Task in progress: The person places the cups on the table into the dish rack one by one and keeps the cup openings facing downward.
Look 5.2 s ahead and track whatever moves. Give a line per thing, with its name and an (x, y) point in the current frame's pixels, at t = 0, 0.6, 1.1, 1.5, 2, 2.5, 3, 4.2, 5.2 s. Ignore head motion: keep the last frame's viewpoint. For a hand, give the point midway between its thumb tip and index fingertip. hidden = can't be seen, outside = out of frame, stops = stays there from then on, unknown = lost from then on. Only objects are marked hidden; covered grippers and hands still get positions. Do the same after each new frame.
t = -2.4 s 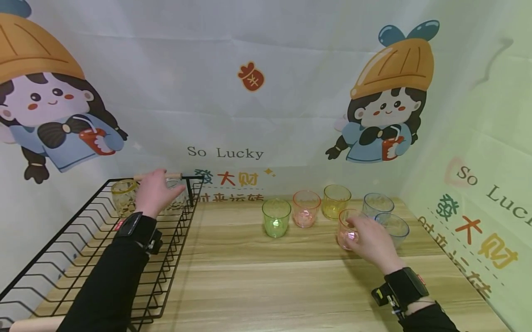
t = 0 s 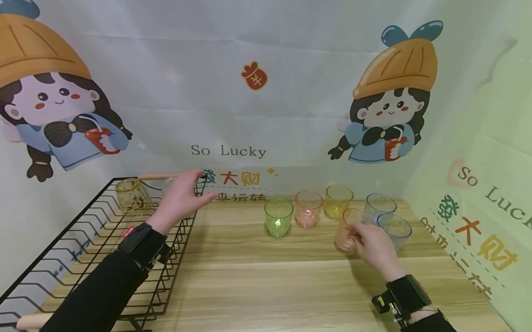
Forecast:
pink glass cup: (349, 231) (346, 222) (338, 215) (331, 211) (322, 208) (314, 204) (307, 200) (294, 196) (285, 200)
left hand: (208, 181) (217, 183) (229, 186) (233, 187) (239, 190) (244, 193) (250, 197) (261, 198) (263, 200)
right hand: (337, 228) (335, 222) (332, 217) (324, 214) (317, 211) (309, 209) (304, 207) (298, 206) (291, 209)

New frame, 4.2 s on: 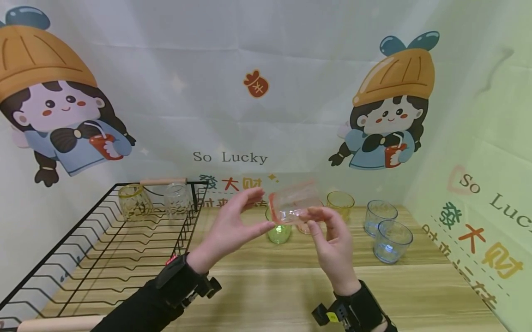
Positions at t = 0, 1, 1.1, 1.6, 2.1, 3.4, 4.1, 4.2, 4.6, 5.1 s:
pink glass cup: (295, 202) (286, 206) (285, 206) (279, 208) (263, 206) (219, 192) (201, 191) (198, 191) (189, 191) (176, 193)
left hand: (262, 204) (264, 206) (264, 205) (260, 205) (243, 202) (204, 190) (186, 187) (184, 187) (175, 187) (164, 186)
right hand: (299, 212) (291, 215) (290, 216) (292, 216) (318, 215) (354, 217) (362, 219) (363, 219) (365, 221) (368, 224)

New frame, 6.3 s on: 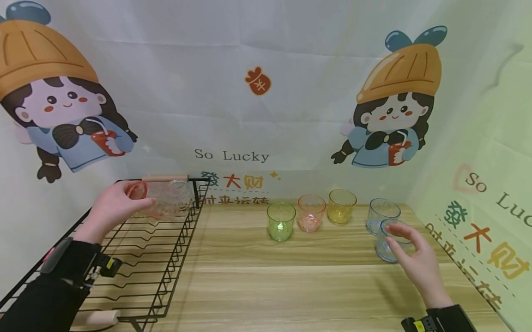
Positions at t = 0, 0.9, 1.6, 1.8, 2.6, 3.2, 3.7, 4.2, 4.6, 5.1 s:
pink glass cup: (153, 199) (137, 209) (127, 214) (126, 215) (121, 218) stops
left hand: (151, 190) (139, 201) (127, 208) (128, 210) (126, 215) (129, 213) (130, 213) (127, 209) (127, 201) (137, 200)
right hand: (373, 228) (374, 228) (376, 225) (378, 222) (382, 217) (380, 218) (379, 220) (376, 217) (374, 219) (374, 222)

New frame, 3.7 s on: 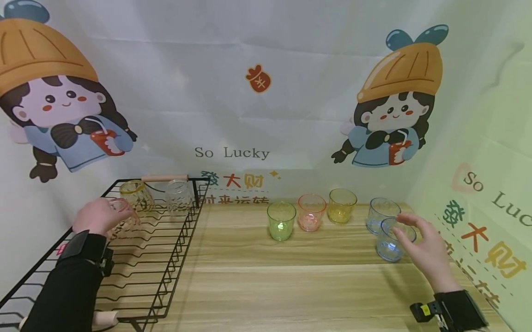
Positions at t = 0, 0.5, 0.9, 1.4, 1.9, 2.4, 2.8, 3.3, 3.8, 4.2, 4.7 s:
left hand: (129, 213) (126, 209) (127, 201) (136, 200) (142, 192) (156, 188) (171, 191) (192, 199) (205, 203) (212, 205) (219, 205)
right hand: (380, 219) (377, 216) (375, 218) (374, 222) (374, 225) (374, 227) (373, 228) (372, 231) (371, 235) (371, 240) (367, 239)

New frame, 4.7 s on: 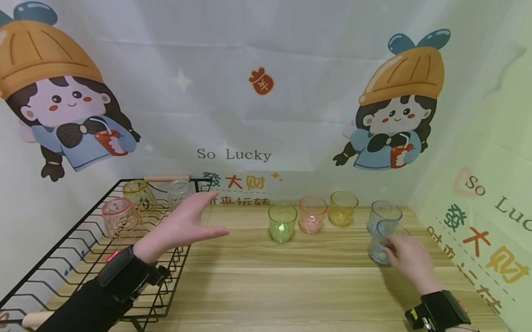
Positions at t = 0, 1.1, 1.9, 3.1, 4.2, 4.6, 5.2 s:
blue glass cup: (387, 243) (357, 230) (336, 220) (311, 207) (300, 203) (297, 203) (295, 204)
left hand: (221, 206) (233, 207) (244, 208) (254, 208) (265, 204) (269, 203) (271, 204)
right hand: (368, 242) (342, 234) (325, 227) (305, 218) (302, 214) (299, 216) (296, 220)

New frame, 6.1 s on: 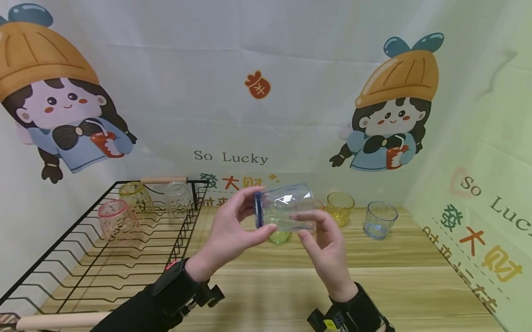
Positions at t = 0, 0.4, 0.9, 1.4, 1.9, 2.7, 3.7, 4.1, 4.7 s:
blue glass cup: (285, 208) (281, 208) (272, 207) (257, 208) (244, 206) (226, 204) (203, 200) (191, 198) (179, 197)
left hand: (264, 206) (261, 206) (252, 206) (238, 206) (227, 202) (211, 201) (191, 194) (181, 191) (172, 188)
right hand: (290, 218) (293, 218) (297, 219) (305, 220) (316, 222) (334, 223) (347, 220) (351, 219) (356, 217)

